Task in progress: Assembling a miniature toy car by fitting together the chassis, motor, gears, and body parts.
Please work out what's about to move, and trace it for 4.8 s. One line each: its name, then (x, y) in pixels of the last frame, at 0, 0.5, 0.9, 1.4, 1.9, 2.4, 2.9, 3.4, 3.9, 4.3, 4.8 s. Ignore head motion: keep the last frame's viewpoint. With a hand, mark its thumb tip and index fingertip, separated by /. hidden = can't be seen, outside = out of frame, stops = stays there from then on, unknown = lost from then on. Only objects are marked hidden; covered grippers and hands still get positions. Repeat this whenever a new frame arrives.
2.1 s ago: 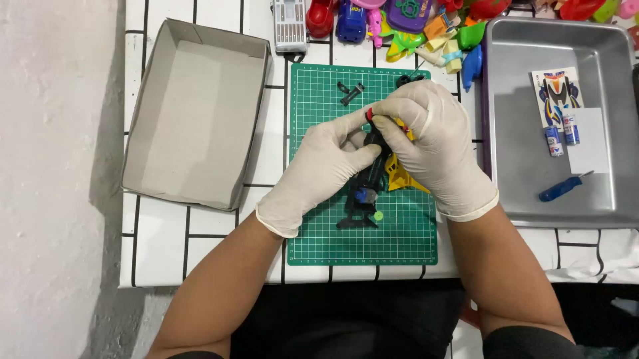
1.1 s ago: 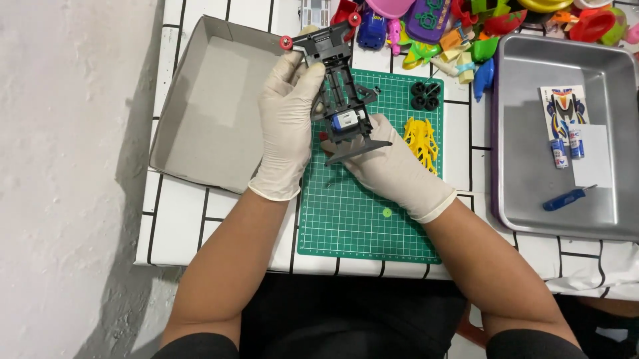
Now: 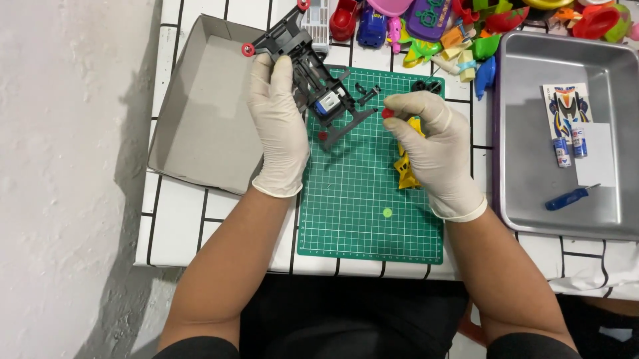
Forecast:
black toy car chassis: (310, 76) (316, 81) (315, 81) (296, 71) (305, 72) (310, 78) (316, 82) (325, 96) stops
red guide roller: (387, 114) (379, 118) (378, 119) (365, 98) (372, 99) (374, 112) (375, 116) (379, 118) (377, 120) stops
left hand: (283, 61)/(273, 49) (291, 66)/(278, 51) (290, 64)/(278, 50) (265, 58)/(261, 45) (271, 60)/(262, 46) (289, 63)/(301, 61) (298, 67)/(334, 67) (309, 85)/(338, 78) (304, 87)/(319, 59) (306, 86)/(326, 67) (312, 88)/(320, 53)
right hand: (385, 120)/(390, 103) (379, 125)/(381, 110) (377, 127)/(379, 113) (355, 156)/(353, 151) (327, 187)/(324, 181) (330, 184)/(332, 183) (386, 124)/(390, 125) (387, 120)/(388, 120) (385, 125)/(383, 123) stops

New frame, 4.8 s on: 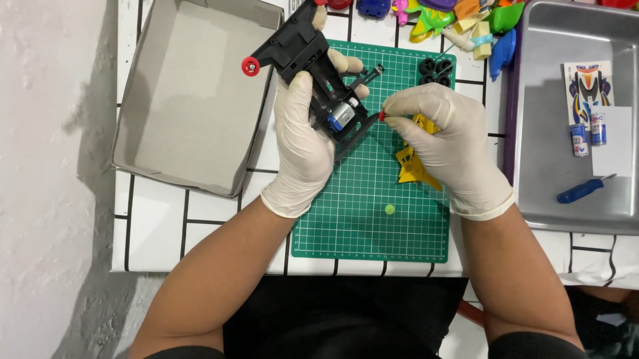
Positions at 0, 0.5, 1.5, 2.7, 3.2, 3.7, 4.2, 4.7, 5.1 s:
black toy car chassis: (318, 85) (318, 86) (316, 84) (278, 68) (269, 63) (271, 60) (289, 53) (296, 58) (296, 59)
red guide roller: (381, 116) (379, 115) (380, 114) (359, 83) (351, 81) (350, 61) (367, 41) (378, 47) (379, 46)
red guide roller: (317, 125) (317, 125) (317, 125) (317, 125) (331, 122) (347, 120) (365, 117) (351, 126) (353, 121)
left hand: (304, 74)/(314, 27) (304, 74)/(314, 24) (300, 71)/(311, 24) (251, 58)/(276, 28) (239, 57)/(235, 5) (254, 54)/(283, 37) (262, 42)/(274, 26) (273, 55)/(291, 21) (274, 54)/(293, 23)
right hand: (387, 115)/(388, 115) (379, 115)/(385, 114) (385, 110)/(387, 112) (385, 113)/(380, 107) (332, 138)/(336, 131) (347, 137)/(349, 137) (359, 124)/(361, 107) (350, 133)/(351, 121) (351, 128)/(353, 117)

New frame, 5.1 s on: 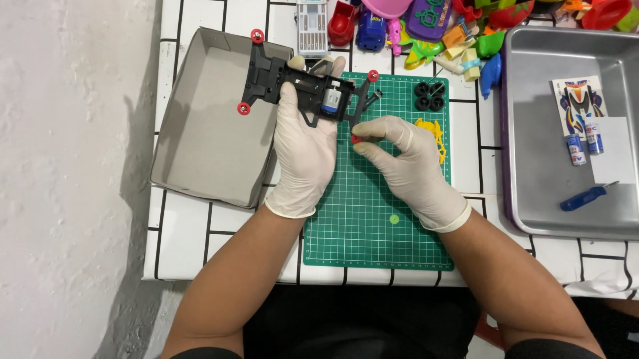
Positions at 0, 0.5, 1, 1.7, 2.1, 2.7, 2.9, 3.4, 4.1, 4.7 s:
black toy car chassis: (305, 89) (306, 89) (293, 85) (287, 83) (290, 83) (301, 86) (314, 90) stops
red guide roller: (373, 75) (375, 76) (360, 67) (352, 64) (353, 64) (361, 74) (366, 82) (369, 83) stops
red guide roller: (355, 139) (355, 139) (345, 132) (339, 128) (339, 128) (351, 132) (359, 137) (359, 140) stops
left hand: (286, 86)/(302, 60) (286, 86)/(304, 64) (272, 83)/(287, 57) (269, 79)/(278, 52) (271, 78)/(278, 53) (280, 84)/(293, 54) (293, 90)/(310, 60) (302, 91)/(321, 63) (307, 92)/(316, 62) (304, 91)/(314, 63)
right hand: (354, 144)/(355, 135) (353, 144)/(354, 135) (351, 153)/(354, 120) (335, 195)/(331, 191) (330, 195)/(331, 193) (368, 138)/(370, 133) (372, 133)/(372, 130) (367, 137)/(369, 133) (367, 138)/(367, 135) (364, 138)/(363, 134)

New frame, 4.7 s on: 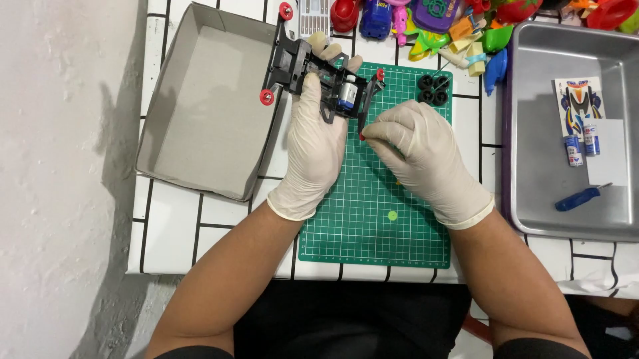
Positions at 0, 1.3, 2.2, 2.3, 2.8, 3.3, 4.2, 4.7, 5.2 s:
black toy car chassis: (323, 81) (321, 80) (322, 80) (322, 81) (344, 94) (363, 140) (359, 157) (373, 159) (372, 155)
red guide roller: (380, 74) (384, 77) (387, 78) (387, 80) (400, 125) (383, 194) (375, 209) (385, 210) (396, 205)
red guide roller: (361, 136) (360, 137) (359, 137) (359, 139) (356, 164) (332, 190) (327, 199) (336, 199) (345, 200)
left hand: (309, 79)/(320, 48) (305, 78)/(326, 50) (304, 71)/(323, 54) (302, 70)/(323, 54) (338, 64)/(352, 57) (388, 127)/(383, 129) (368, 155)/(352, 122) (378, 150)/(361, 114) (368, 147)/(361, 122)
right hand: (368, 132)/(368, 128) (360, 140)/(370, 133) (364, 138)/(368, 139) (363, 139)/(369, 139) (422, 102)/(426, 90) (453, 93)/(452, 88) (461, 88)/(460, 87) (434, 114)/(402, 96) (398, 119)/(372, 105)

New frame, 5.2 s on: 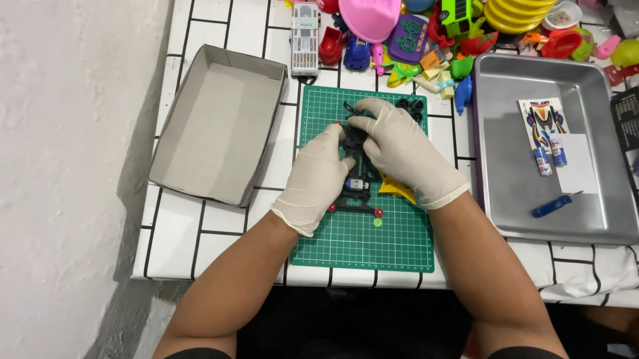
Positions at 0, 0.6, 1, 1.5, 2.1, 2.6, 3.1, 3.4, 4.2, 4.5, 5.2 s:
black toy car chassis: (355, 168) (360, 168) (358, 165) (357, 168) (380, 165) (380, 165) (380, 165) (380, 165) (380, 165) (380, 165) (370, 169)
yellow toy car body shell: (395, 187) (395, 187) (395, 187) (410, 166) stops
left hand: (351, 159)/(344, 139) (357, 160)/(348, 138) (354, 160)/(348, 138) (352, 154)/(343, 129) (266, 224)/(338, 149) (395, 330)/(402, 356) (388, 265)/(414, 267) (393, 264)/(433, 246) (413, 119)/(408, 108) (420, 111)/(418, 112) (374, 148)/(365, 152)
right hand: (375, 134)/(353, 123) (386, 130)/(358, 108) (429, 134)/(408, 116) (407, 199)/(402, 188) (429, 198)/(415, 189) (435, 191)/(424, 181) (428, 212)/(417, 202) (383, 225)/(386, 217) (385, 232)/(391, 234) (384, 231)/(390, 233) (378, 239)/(380, 242)

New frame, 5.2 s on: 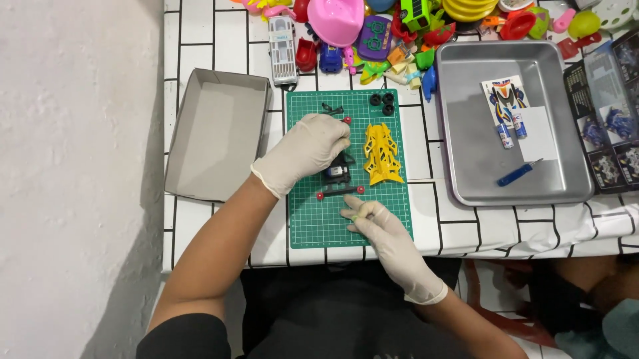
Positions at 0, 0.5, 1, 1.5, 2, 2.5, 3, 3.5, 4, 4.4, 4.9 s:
black toy car chassis: (337, 165) (318, 172) (309, 176) (309, 176) (321, 179) (323, 183) (332, 185) stops
red guide roller: (360, 189) (357, 158) (347, 160) (347, 160) (351, 159) (347, 155) stops
red guide roller: (319, 195) (350, 197) (348, 201) (351, 199) (353, 198) (362, 194) stops
small green gear: (356, 216) (358, 197) (364, 206) hidden hidden hidden (332, 168) (336, 170) hidden hidden hidden
black wheel with metal axle: hidden hidden (334, 221) (346, 202) (365, 224) (367, 222) (364, 222) (364, 221) stops
left hand: (347, 143)/(340, 147) (309, 166)/(304, 171) (337, 203)/(338, 208) (344, 193)/(343, 191) (318, 164)/(321, 163) (313, 170)/(317, 170) (331, 171)/(335, 165) (335, 171)/(339, 169) (332, 170)/(335, 169) (330, 169)/(330, 174) (332, 169)/(331, 173)
right hand: (356, 220)/(358, 222) (360, 200)/(362, 201) (360, 208)/(366, 207) (349, 202)/(351, 183) (355, 231)/(358, 218) (357, 225)/(362, 217) (356, 225)/(361, 216) (355, 225)/(362, 216) (353, 223)/(361, 214) stops

